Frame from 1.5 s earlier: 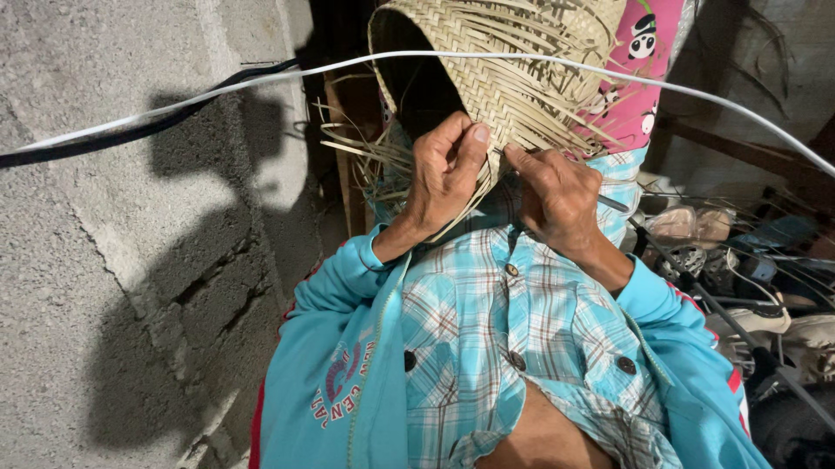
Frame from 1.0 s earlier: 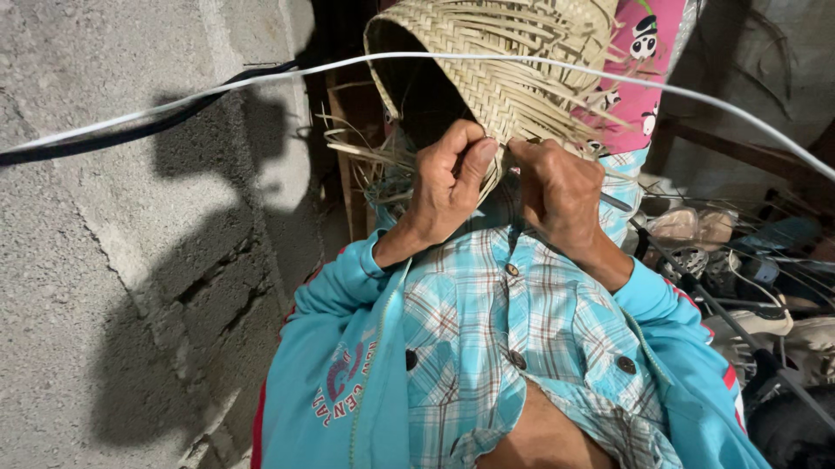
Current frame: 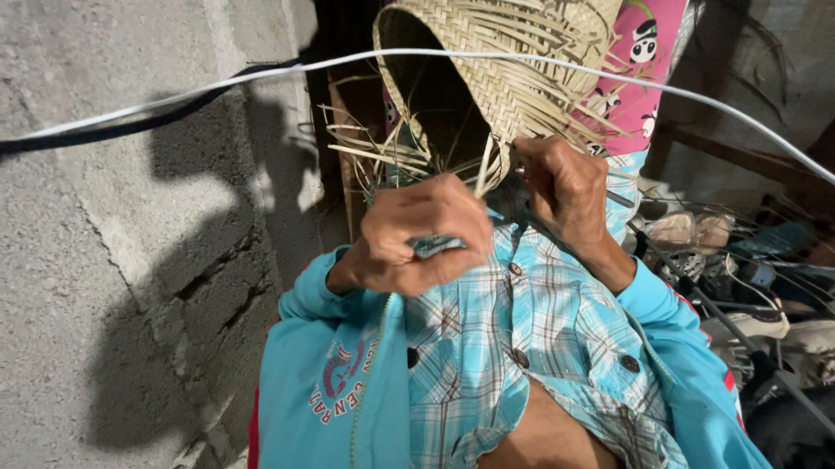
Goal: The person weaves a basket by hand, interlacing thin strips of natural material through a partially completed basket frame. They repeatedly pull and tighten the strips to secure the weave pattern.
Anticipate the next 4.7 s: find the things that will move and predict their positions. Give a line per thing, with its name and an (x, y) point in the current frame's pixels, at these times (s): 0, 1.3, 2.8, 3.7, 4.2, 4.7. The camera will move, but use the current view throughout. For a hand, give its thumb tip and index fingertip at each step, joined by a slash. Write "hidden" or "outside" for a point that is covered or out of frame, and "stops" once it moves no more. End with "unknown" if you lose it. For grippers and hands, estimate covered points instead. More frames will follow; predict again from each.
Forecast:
partly woven straw basket: (496, 81) (499, 88) (503, 97) (493, 96) stops
left hand: (488, 236)/(480, 237) (490, 149)/(489, 147) (512, 173)/(516, 174) (513, 179)/(506, 155) (520, 149)/(519, 138) (515, 146)/(517, 143)
right hand: (528, 166)/(522, 146) (527, 161)/(526, 156) (537, 213)/(528, 175) (639, 201)/(621, 151) (621, 203)/(603, 153) (679, 188)/(684, 150)

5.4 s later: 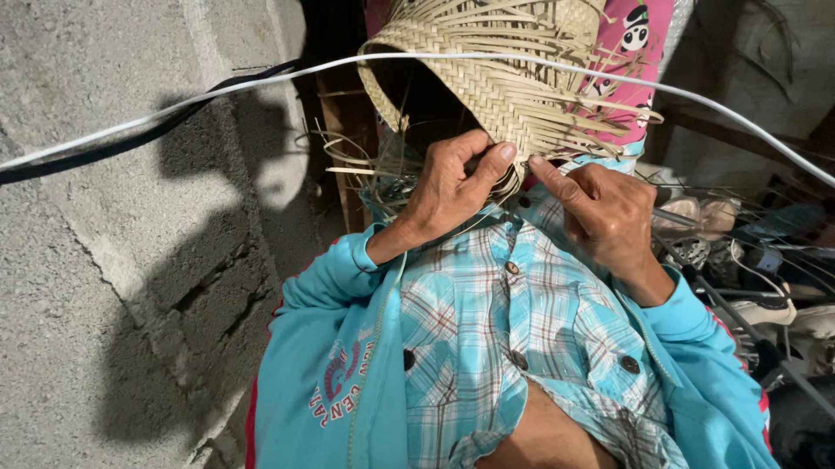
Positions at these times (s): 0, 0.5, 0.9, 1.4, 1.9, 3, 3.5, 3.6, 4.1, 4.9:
thin metal weaving tool: (668, 216) (666, 219) (637, 211) (626, 203) (624, 198) stops
left hand: (511, 150)/(510, 155) (508, 157)/(505, 155) (502, 160)/(508, 163) (493, 171)/(490, 166) (475, 176)/(470, 175) (484, 178)/(496, 168) (488, 182)/(497, 171) (486, 183)/(493, 171) (492, 206)/(488, 207) (491, 165)/(488, 162)
right hand: (572, 202)/(537, 159) (558, 196)/(521, 162) (544, 187)/(523, 163) (529, 184)/(516, 161) (524, 179)/(512, 158) (527, 173)/(516, 156) (527, 170)/(517, 154) (531, 170)/(517, 154) (529, 172)/(517, 156) (522, 170)/(524, 161)

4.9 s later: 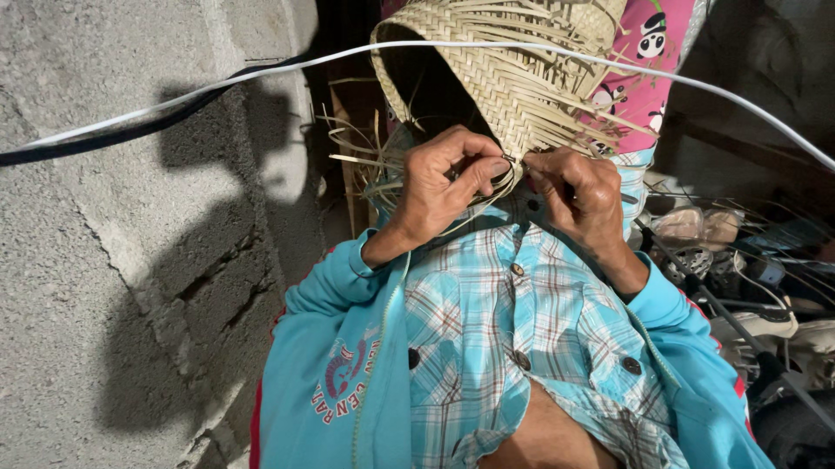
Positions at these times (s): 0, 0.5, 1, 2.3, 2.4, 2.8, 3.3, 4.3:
left hand: (501, 163)/(499, 161) (513, 171)/(504, 153) (510, 161)/(508, 149) (501, 173)/(494, 159) (494, 172)/(493, 161) (458, 160)/(455, 154) (466, 160)/(463, 149) (456, 145)/(450, 135)
right hand: (532, 169)/(535, 161) (533, 174)/(531, 170) (541, 189)/(524, 162) (610, 176)/(612, 163) (567, 175)/(569, 167) (511, 179)/(516, 161) (521, 171)/(527, 164) (528, 125)/(539, 113)

